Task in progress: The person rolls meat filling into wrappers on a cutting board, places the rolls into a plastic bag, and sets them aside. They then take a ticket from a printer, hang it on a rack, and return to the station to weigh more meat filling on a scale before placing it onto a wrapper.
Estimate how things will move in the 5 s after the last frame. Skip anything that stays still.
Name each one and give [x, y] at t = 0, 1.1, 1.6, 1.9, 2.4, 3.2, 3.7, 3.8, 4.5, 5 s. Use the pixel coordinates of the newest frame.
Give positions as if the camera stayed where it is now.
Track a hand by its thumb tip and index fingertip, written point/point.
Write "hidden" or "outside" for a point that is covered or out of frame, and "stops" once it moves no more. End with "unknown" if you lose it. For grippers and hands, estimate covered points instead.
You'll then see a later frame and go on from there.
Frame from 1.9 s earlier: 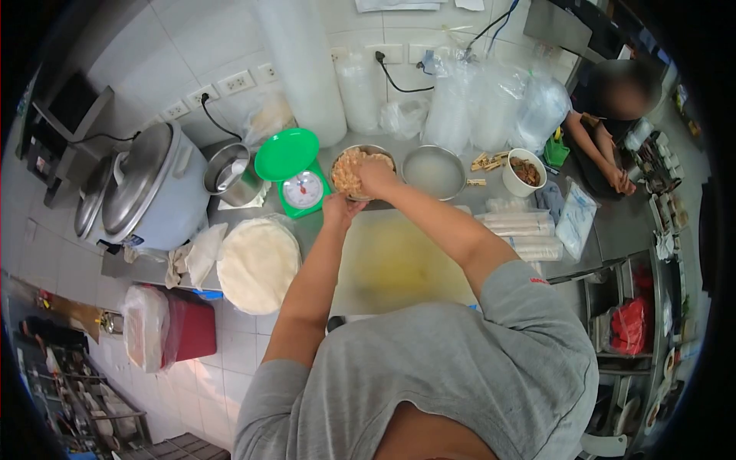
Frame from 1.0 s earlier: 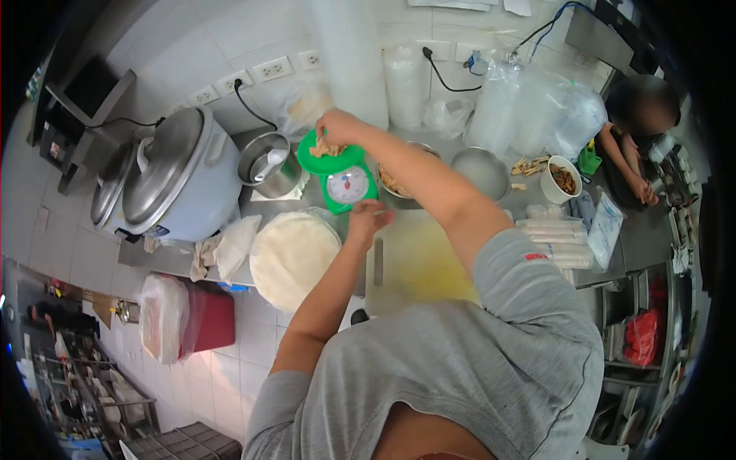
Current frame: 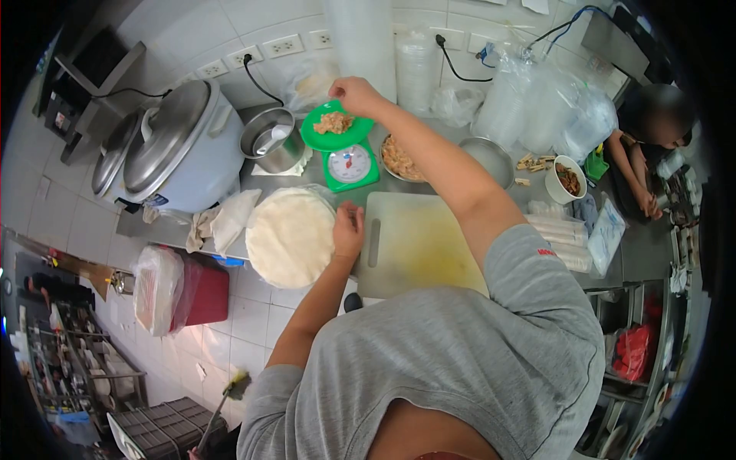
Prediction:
left hand: [361, 211]/[351, 204] [362, 213]/[353, 204] [359, 211]/[349, 202] [358, 210]/[347, 202] [356, 211]/[347, 204] [319, 223]/[304, 216] [301, 224]/[296, 222] [291, 229]/[282, 223] [257, 257]/[250, 254] [250, 257]/[251, 253]
right hand: [338, 98]/[332, 95] [393, 123]/[390, 122] [581, 223]/[578, 219] [521, 179]/[520, 175] [461, 180]/[459, 175] [470, 238]/[468, 234] [355, 238]/[355, 230] [335, 224]/[339, 213] [329, 205]/[332, 192] [274, 277]/[272, 264]

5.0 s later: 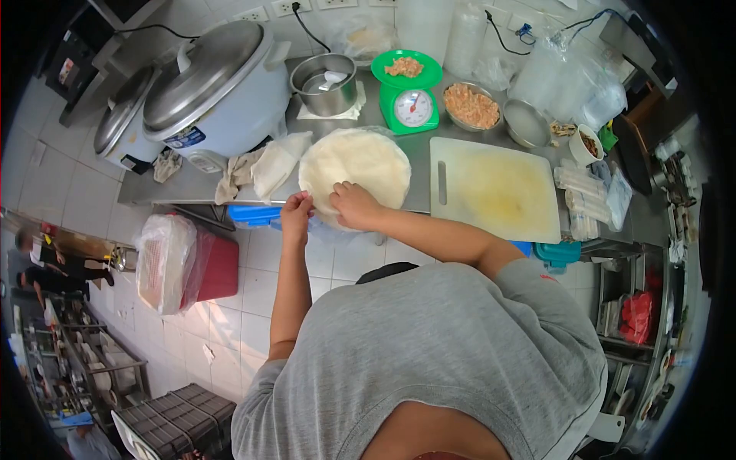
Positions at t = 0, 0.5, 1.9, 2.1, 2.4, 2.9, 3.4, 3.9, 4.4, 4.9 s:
left hand: [310, 197]/[308, 194] [315, 203]/[315, 207] [325, 198]/[328, 197] [316, 198]/[317, 200] [318, 200]/[312, 198] [342, 157]/[344, 160] [346, 168]/[344, 168] [336, 173]/[332, 167] [366, 177]/[361, 164] [392, 184]/[387, 178]
right hand: [339, 217]/[337, 202] [339, 204]/[341, 200] [335, 200]/[338, 191] [356, 163]/[361, 152] [376, 146]/[380, 133] [362, 159]/[361, 154] [364, 171]/[362, 160] [376, 180]/[366, 165] [396, 171]/[390, 167] [396, 179]/[390, 169]

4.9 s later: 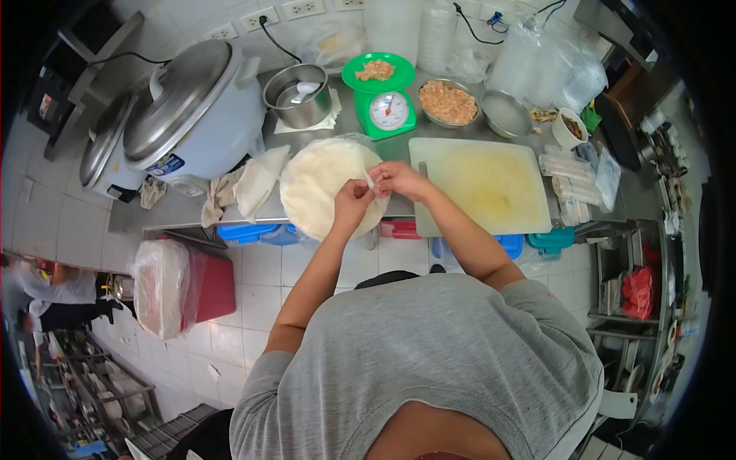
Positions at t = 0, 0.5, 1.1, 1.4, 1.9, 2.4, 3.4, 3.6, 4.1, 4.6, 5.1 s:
left hand: [373, 191]/[367, 186] [371, 193]/[367, 190] [367, 191]/[363, 191] [368, 194]/[366, 192] [372, 198]/[368, 193] [368, 198]/[366, 194] [350, 189]/[354, 187] [354, 191]/[357, 188] [355, 200]/[357, 200] [360, 200]/[364, 200] [364, 201]/[365, 201]
right hand: [376, 186]/[369, 177] [373, 187]/[368, 178] [370, 188]/[366, 181] [372, 188]/[368, 177] [372, 190]/[367, 176] [373, 190]/[368, 174] [364, 207]/[363, 177] [362, 208]/[361, 180] [363, 205]/[362, 185] [368, 198]/[371, 198] [370, 198]/[371, 200]

